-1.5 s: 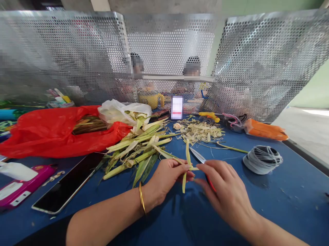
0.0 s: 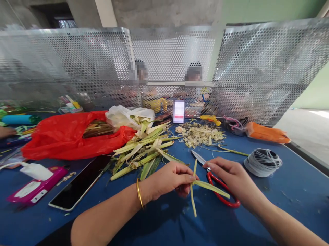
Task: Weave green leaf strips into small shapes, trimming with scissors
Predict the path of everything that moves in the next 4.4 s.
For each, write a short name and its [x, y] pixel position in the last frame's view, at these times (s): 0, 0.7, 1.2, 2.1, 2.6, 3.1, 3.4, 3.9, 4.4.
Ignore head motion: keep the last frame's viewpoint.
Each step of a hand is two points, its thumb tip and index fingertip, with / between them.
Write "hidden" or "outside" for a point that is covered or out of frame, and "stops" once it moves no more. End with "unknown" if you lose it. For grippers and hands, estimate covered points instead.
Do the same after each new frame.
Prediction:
woven green leaf cross: [194, 182] [196, 199] [190, 179] [197, 196] [188, 169] [188, 172] [186, 168] [185, 173] [191, 186]
left hand: [199, 178]/[197, 185] [206, 194]/[201, 207] [194, 172]/[195, 186] [205, 194]/[202, 205] [194, 173]/[194, 168] [192, 177]/[191, 170] [189, 172]/[188, 165] [190, 168]/[188, 168] [199, 184]/[199, 187]
right hand: [206, 166]/[204, 172] [195, 177]/[201, 185] [199, 170]/[195, 169] [197, 173]/[200, 181] [196, 181]/[203, 193] [190, 190]/[200, 205] [194, 182]/[202, 195] [193, 189]/[201, 201] [195, 174]/[199, 182]

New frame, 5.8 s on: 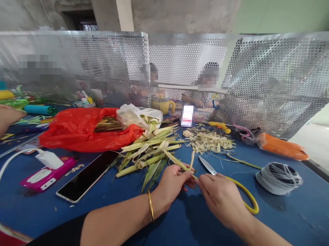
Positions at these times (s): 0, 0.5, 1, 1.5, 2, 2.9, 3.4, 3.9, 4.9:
woven green leaf cross: [189, 172] [189, 169] [195, 172] [195, 174] [195, 173] [197, 176] [201, 179] [196, 179] [222, 156]
left hand: [197, 171]/[194, 171] [192, 165]/[195, 167] [197, 170]/[204, 172] [199, 170]/[202, 174] [198, 168]/[205, 179] [203, 176]/[202, 181] [196, 175]/[204, 180] [201, 177]/[200, 178] [173, 159]/[176, 162]
right hand: [198, 181]/[202, 193] [210, 166]/[204, 176] [200, 175]/[198, 185] [203, 182]/[196, 185] [200, 181]/[195, 188] [205, 165]/[208, 176] [206, 164]/[209, 175] [212, 159]/[213, 169] [234, 153]/[234, 155]

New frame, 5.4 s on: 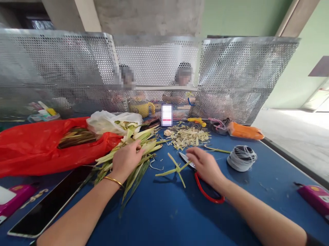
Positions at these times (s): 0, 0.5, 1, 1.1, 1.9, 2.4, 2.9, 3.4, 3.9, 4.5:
wide green leaf strip: hidden hidden [191, 138] [190, 142] [186, 150] [188, 143] [188, 140] [191, 137] [190, 139] [183, 142]
left hand: [142, 148]/[141, 142] [153, 150]/[155, 143] [193, 135]/[193, 132] [195, 140]/[193, 138] [196, 151]/[185, 151] [192, 147]/[188, 148] [189, 145]/[186, 147] [184, 148]/[180, 148] [182, 134]/[178, 148] [188, 142]/[184, 145]
right hand: [189, 155]/[188, 155] [211, 143]/[208, 144] [194, 128]/[195, 130] [191, 131]/[193, 134] [193, 133]/[196, 135] [196, 130]/[200, 133] [193, 131]/[200, 139] [203, 124]/[206, 129] [203, 123]/[204, 129] [193, 132]/[194, 136]

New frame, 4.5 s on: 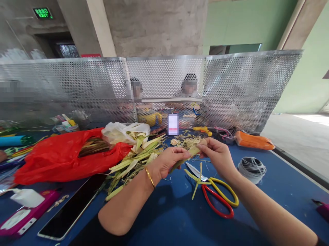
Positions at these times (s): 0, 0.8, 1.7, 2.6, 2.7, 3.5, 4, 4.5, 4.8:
scissors with red and yellow handles: [207, 184] [207, 184] [221, 168] [214, 176] [214, 176] [220, 180] [215, 188] stops
wide green leaf strip: [189, 154] [186, 149] [184, 147] [189, 158] [189, 158] [179, 153] [182, 155] [181, 152] [186, 153]
left hand: [193, 155]/[189, 157] [188, 153]/[184, 153] [183, 150]/[183, 151] [194, 158]/[193, 160] [193, 158]/[193, 160] [182, 149]/[182, 147] [187, 148]/[181, 147] [183, 147]/[180, 147] [187, 146]/[182, 147]
right hand: [198, 145]/[199, 148] [203, 149]/[203, 152] [217, 174]/[213, 164] [209, 184]/[203, 176] [209, 184]/[204, 176] [221, 182]/[216, 175] [207, 162]/[204, 165] [210, 152]/[204, 152] [191, 159]/[190, 160]

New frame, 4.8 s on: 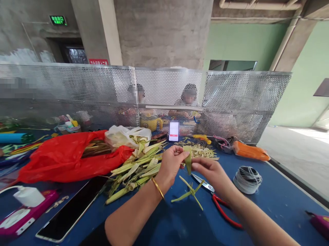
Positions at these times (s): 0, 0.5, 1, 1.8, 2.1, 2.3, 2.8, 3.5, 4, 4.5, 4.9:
wide green leaf strip: [188, 159] [186, 176] [190, 178] [190, 182] [190, 184] [193, 183] [185, 172] [184, 173] [186, 173] [184, 173] [183, 172]
left hand: [189, 153]/[185, 153] [187, 179]/[184, 177] [188, 179]/[189, 180] [192, 184]/[189, 186] [193, 184]/[189, 188] [192, 186]/[189, 188] [189, 176]/[189, 186] [189, 178]/[187, 179] [189, 178]/[189, 181] [189, 179]/[187, 181] [190, 179]/[185, 181]
right hand: [193, 165]/[191, 166] [193, 172]/[194, 176] [196, 172]/[195, 172] [198, 169]/[199, 173] [193, 175]/[194, 177] [197, 173]/[198, 176] [194, 193]/[187, 190] [190, 182]/[189, 187] [190, 182]/[193, 184] [190, 182]/[191, 186] [190, 184]/[186, 186]

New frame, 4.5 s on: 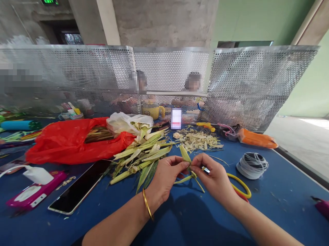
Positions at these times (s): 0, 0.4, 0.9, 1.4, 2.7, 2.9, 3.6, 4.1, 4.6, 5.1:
right hand: [192, 165]/[193, 168] [192, 167]/[188, 169] [193, 166]/[194, 171] [193, 165]/[197, 161] [195, 163]/[193, 168] [195, 164]/[194, 168] [193, 166]/[188, 166] [194, 163]/[195, 167] stops

